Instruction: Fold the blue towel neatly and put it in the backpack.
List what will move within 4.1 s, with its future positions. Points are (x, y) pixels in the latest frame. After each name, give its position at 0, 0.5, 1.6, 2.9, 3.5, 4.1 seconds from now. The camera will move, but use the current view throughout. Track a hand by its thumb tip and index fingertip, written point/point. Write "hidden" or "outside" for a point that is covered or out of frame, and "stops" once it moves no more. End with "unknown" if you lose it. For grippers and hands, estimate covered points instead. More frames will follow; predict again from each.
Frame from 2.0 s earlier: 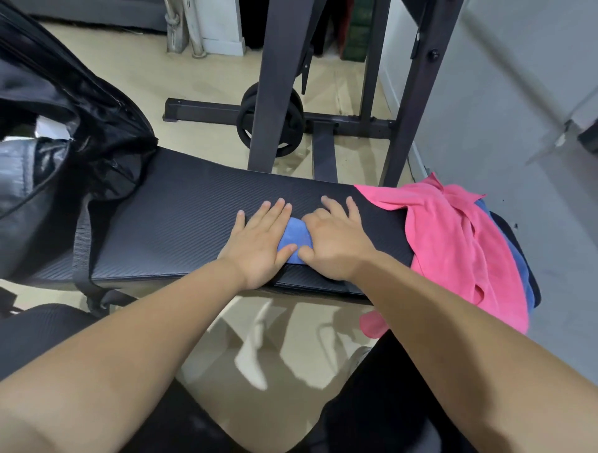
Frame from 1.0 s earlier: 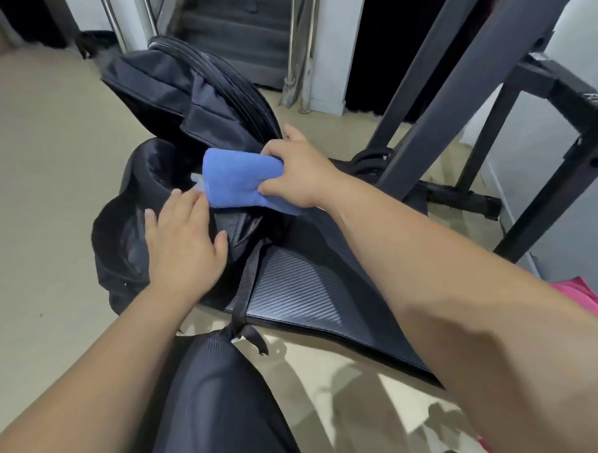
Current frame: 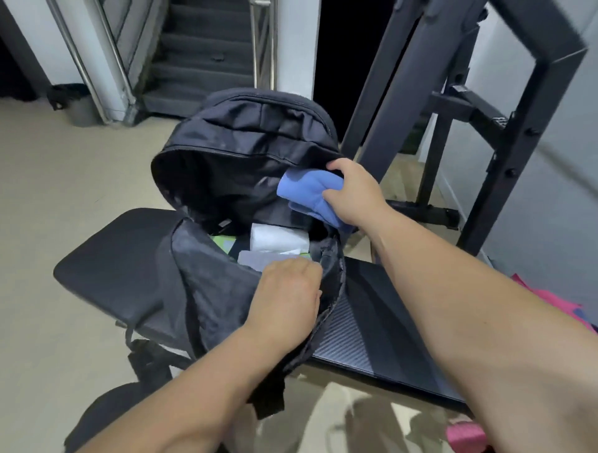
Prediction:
light blue towel: (310, 194) (427, 219) (322, 260) (304, 266) (246, 269) (246, 269)
black backpack: (248, 229) (335, 257) (339, 273) (345, 278) (342, 275) (266, 253)
left hand: (309, 304)/(311, 293) (422, 389)/(427, 346) (315, 297)/(273, 206) (304, 320)/(288, 278) (402, 383)/(404, 339) (271, 316)/(269, 303)
right hand: (334, 190)/(331, 162) (435, 210)/(436, 187) (338, 257)/(325, 246) (315, 319)/(293, 279) (458, 262)/(461, 239) (317, 235)/(343, 219)

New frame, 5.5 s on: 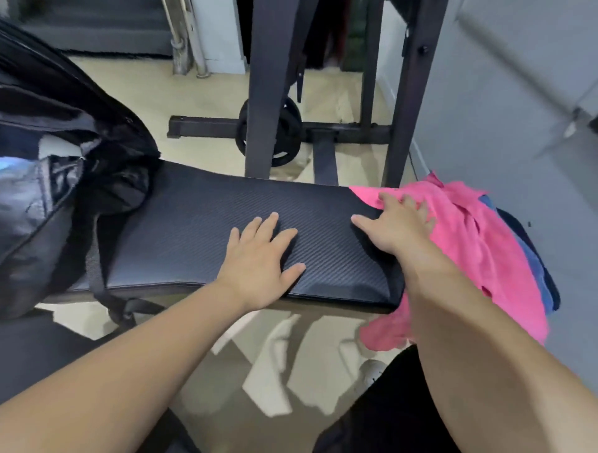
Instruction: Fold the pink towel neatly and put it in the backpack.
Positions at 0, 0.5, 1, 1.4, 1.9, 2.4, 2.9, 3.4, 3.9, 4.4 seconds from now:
pink towel: (402, 243) (413, 269) (331, 275) (282, 266) (270, 319) (285, 279) (282, 253) (286, 260) (295, 252) (299, 249)
left hand: (303, 261)/(294, 227) (331, 276)/(321, 233) (286, 252)/(290, 251) (217, 226)/(218, 240) (196, 278)/(174, 287) (211, 221)/(201, 235) (220, 175)/(213, 182) (307, 213)/(290, 188) (322, 240)/(305, 204) (324, 230)/(304, 196)
right hand: (354, 218)/(382, 199) (397, 220)/(398, 228) (292, 268)/(295, 252) (341, 274)/(339, 273) (375, 277)/(370, 282) (367, 235)/(364, 247) (332, 220)/(343, 190) (347, 244)/(349, 227) (415, 198)/(421, 188) (355, 217)/(376, 196)

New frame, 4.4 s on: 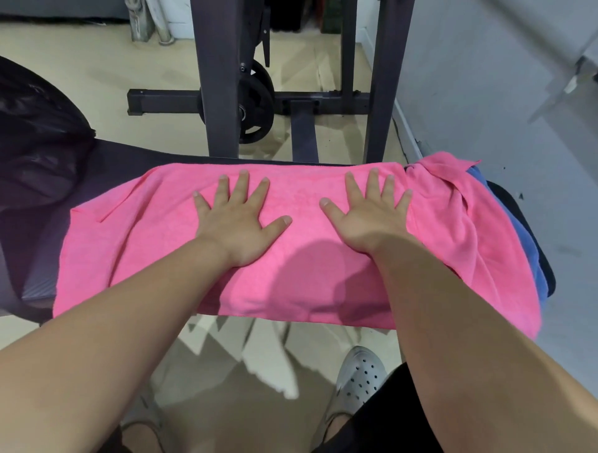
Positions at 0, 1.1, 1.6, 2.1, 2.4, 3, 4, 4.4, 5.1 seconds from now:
pink towel: (262, 238) (251, 233) (235, 226) (224, 227) (189, 236) (143, 235) (261, 232) (274, 235) (299, 230)
left hand: (289, 215)/(266, 176) (112, 246)/(58, 258) (108, 232)/(95, 238) (104, 257)/(65, 261) (49, 205)/(44, 220) (3, 211)/outside (242, 272)/(244, 249) (246, 278)/(258, 240) (344, 278)/(338, 217)
right hand: (325, 198)/(350, 172) (218, 245)/(224, 202) (105, 213)/(114, 201) (125, 193)/(118, 191) (160, 158)/(149, 161) (97, 137)/(85, 101) (260, 166)/(251, 161) (261, 177)/(259, 173) (336, 186)/(343, 151)

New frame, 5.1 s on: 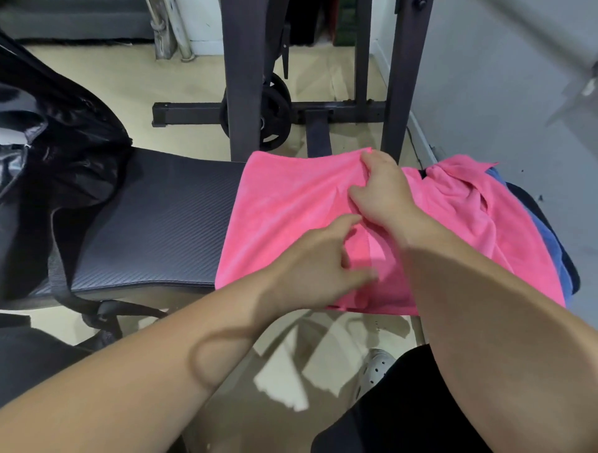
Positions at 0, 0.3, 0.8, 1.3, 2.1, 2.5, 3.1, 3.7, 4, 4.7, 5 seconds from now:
pink towel: (322, 229) (323, 235) (274, 234) (243, 233) (242, 231) (236, 230) (252, 233) (263, 232) (267, 232) (270, 253) (278, 262)
left hand: (369, 272)/(362, 215) (308, 216)/(285, 184) (246, 229)/(217, 187) (207, 234)/(174, 187) (263, 300)/(267, 247) (252, 277)/(236, 283) (322, 275)/(310, 281) (330, 286)/(324, 289) (352, 306)/(331, 305) (286, 288)/(255, 268) (246, 238)/(231, 207)
right hand: (357, 187)/(363, 155) (319, 194)/(342, 162) (258, 212)/(283, 175) (275, 209)/(298, 179) (269, 209)/(282, 186) (257, 197)/(274, 179) (326, 204)/(329, 172) (349, 194)/(341, 163) (334, 215)/(346, 209) (302, 218)/(323, 217) (323, 214)/(321, 201)

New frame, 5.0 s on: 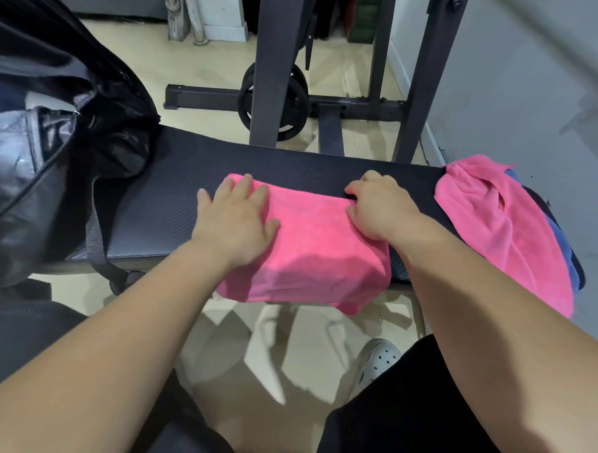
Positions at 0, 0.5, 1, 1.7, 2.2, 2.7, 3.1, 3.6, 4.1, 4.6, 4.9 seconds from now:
pink towel: (304, 245) (302, 256) (308, 267) (309, 238) (309, 181) (308, 210) (308, 215) (303, 218) stops
left hand: (278, 219)/(262, 189) (250, 215)/(245, 214) (244, 241)/(231, 239) (245, 180)/(240, 184) (252, 93)/(248, 97) (225, 199)/(229, 196) (231, 233)/(229, 239) (264, 184)/(246, 190) (289, 219)/(269, 172) (258, 191)/(231, 173) (245, 198)/(219, 194)
right hand: (349, 202)/(347, 190) (349, 234)/(355, 226) (366, 246)/(377, 244) (364, 192)/(378, 198) (377, 114)/(379, 119) (388, 214)/(399, 208) (390, 251)/(395, 246) (332, 192)/(342, 189) (296, 225)/(327, 179) (281, 216)/(314, 166) (270, 223)/(313, 175)

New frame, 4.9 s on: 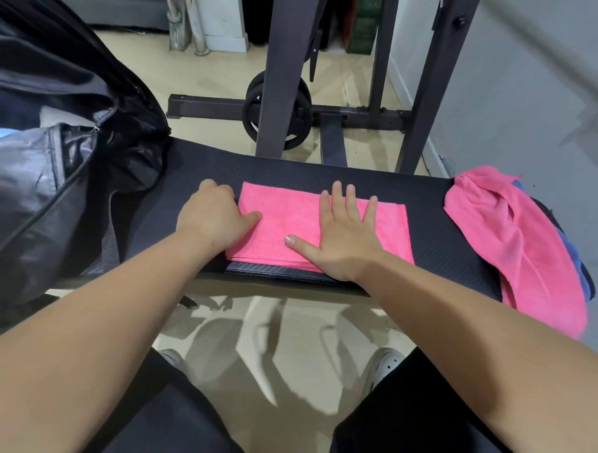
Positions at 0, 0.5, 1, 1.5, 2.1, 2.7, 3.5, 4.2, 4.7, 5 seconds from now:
pink towel: (316, 232) (318, 232) (332, 227) (373, 238) (361, 236) (348, 253) (347, 261) (337, 229) (336, 225) (335, 231)
left hand: (260, 211)/(232, 206) (259, 213)/(250, 211) (309, 178)/(314, 161) (398, 203)/(397, 179) (370, 254)/(352, 204) (352, 268)/(314, 205) (337, 259)/(315, 223) (309, 215)/(310, 207) (342, 247)/(318, 195) (349, 285)/(321, 215)
right hand: (287, 236)/(325, 188) (287, 240)/(324, 190) (347, 186)/(364, 168) (410, 205)/(417, 226) (374, 224)/(371, 197) (346, 233)/(353, 188) (362, 267)/(361, 232) (353, 242)/(361, 210) (360, 227)/(362, 210) (366, 198)/(371, 215)

